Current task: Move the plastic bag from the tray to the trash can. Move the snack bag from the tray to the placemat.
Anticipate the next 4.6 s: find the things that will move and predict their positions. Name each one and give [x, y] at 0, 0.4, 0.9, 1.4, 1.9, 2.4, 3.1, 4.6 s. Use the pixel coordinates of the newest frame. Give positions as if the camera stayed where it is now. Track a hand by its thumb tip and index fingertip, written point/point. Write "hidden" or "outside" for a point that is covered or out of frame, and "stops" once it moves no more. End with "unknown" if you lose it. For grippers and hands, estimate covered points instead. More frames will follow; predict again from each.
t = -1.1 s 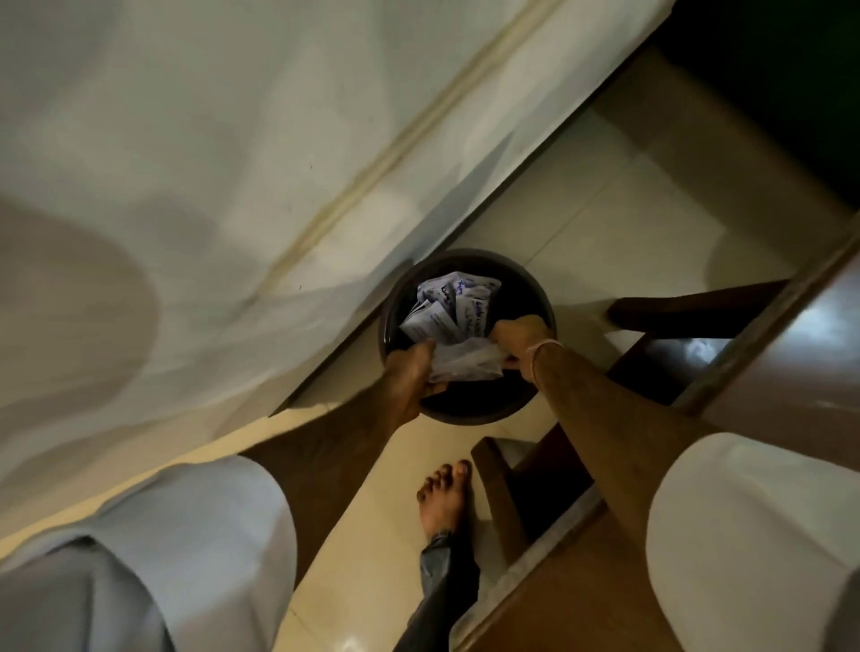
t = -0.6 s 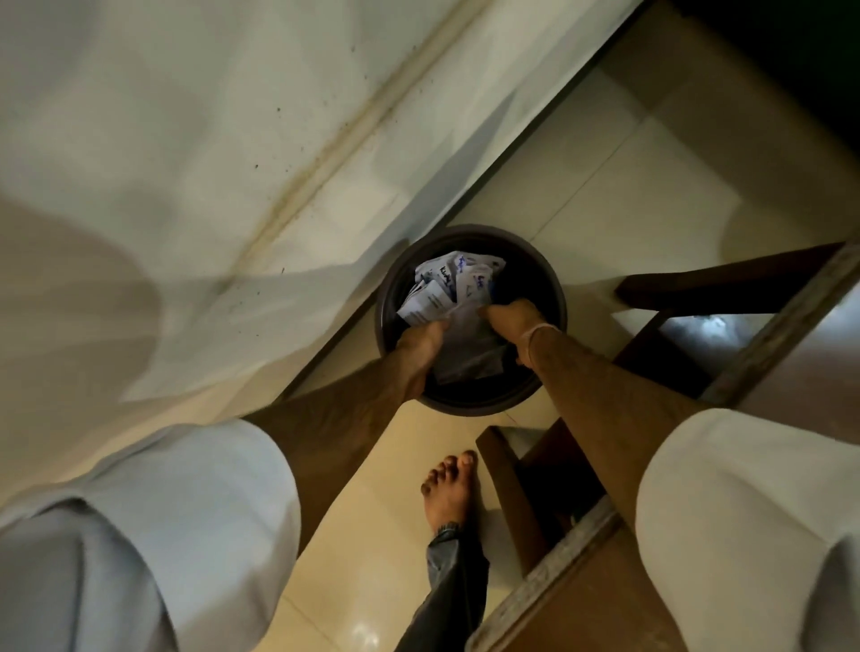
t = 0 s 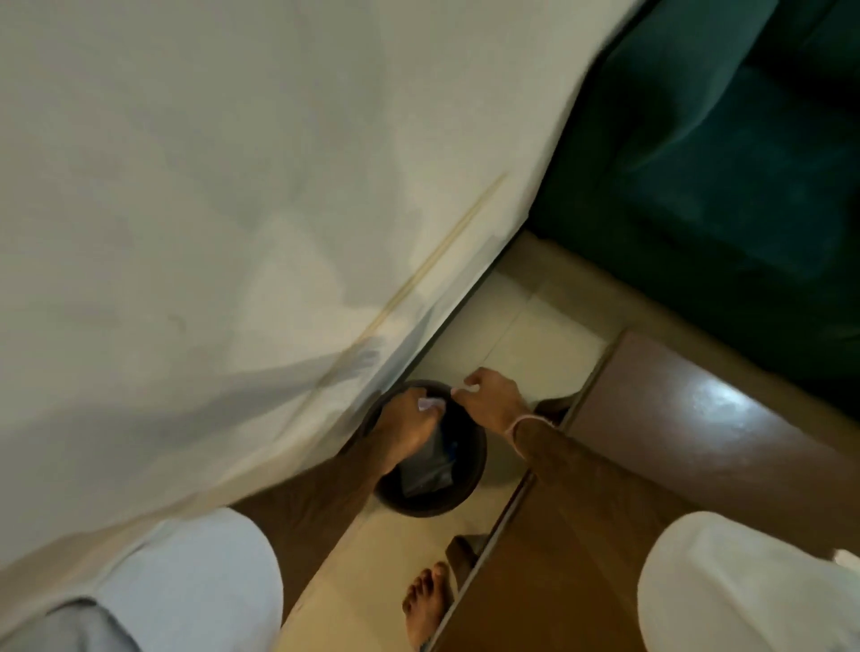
left hand: [442, 405]/[441, 412] [601, 257]/[545, 222] unknown
right hand: [454, 390]/[466, 387] [633, 270]/[637, 248] unknown

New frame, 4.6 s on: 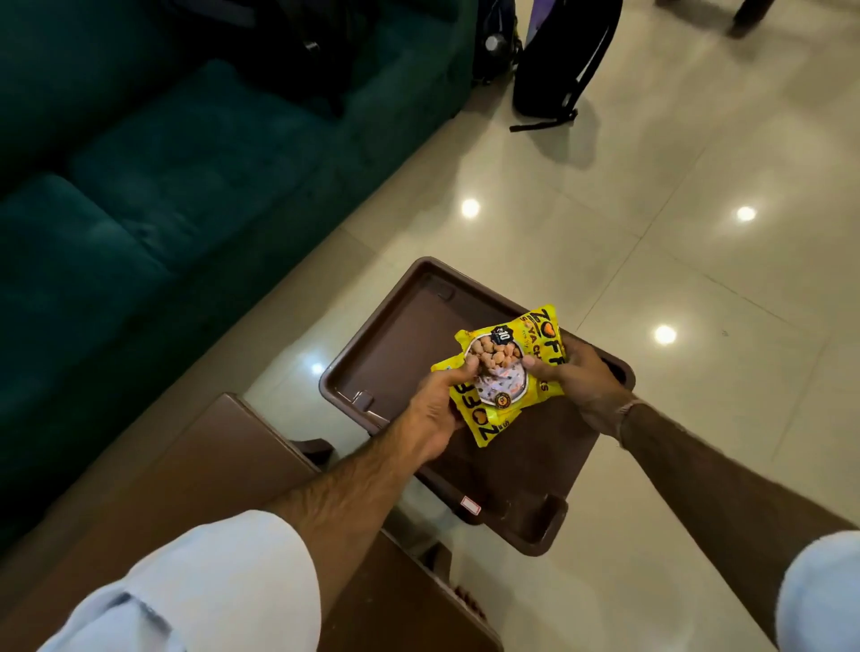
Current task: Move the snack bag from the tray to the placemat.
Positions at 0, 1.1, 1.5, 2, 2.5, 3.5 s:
yellow Zoff snack bag: [516, 360] hidden hidden hidden outside outside
yellow Zoff snack bag: [476, 403] hidden hidden hidden hidden outside

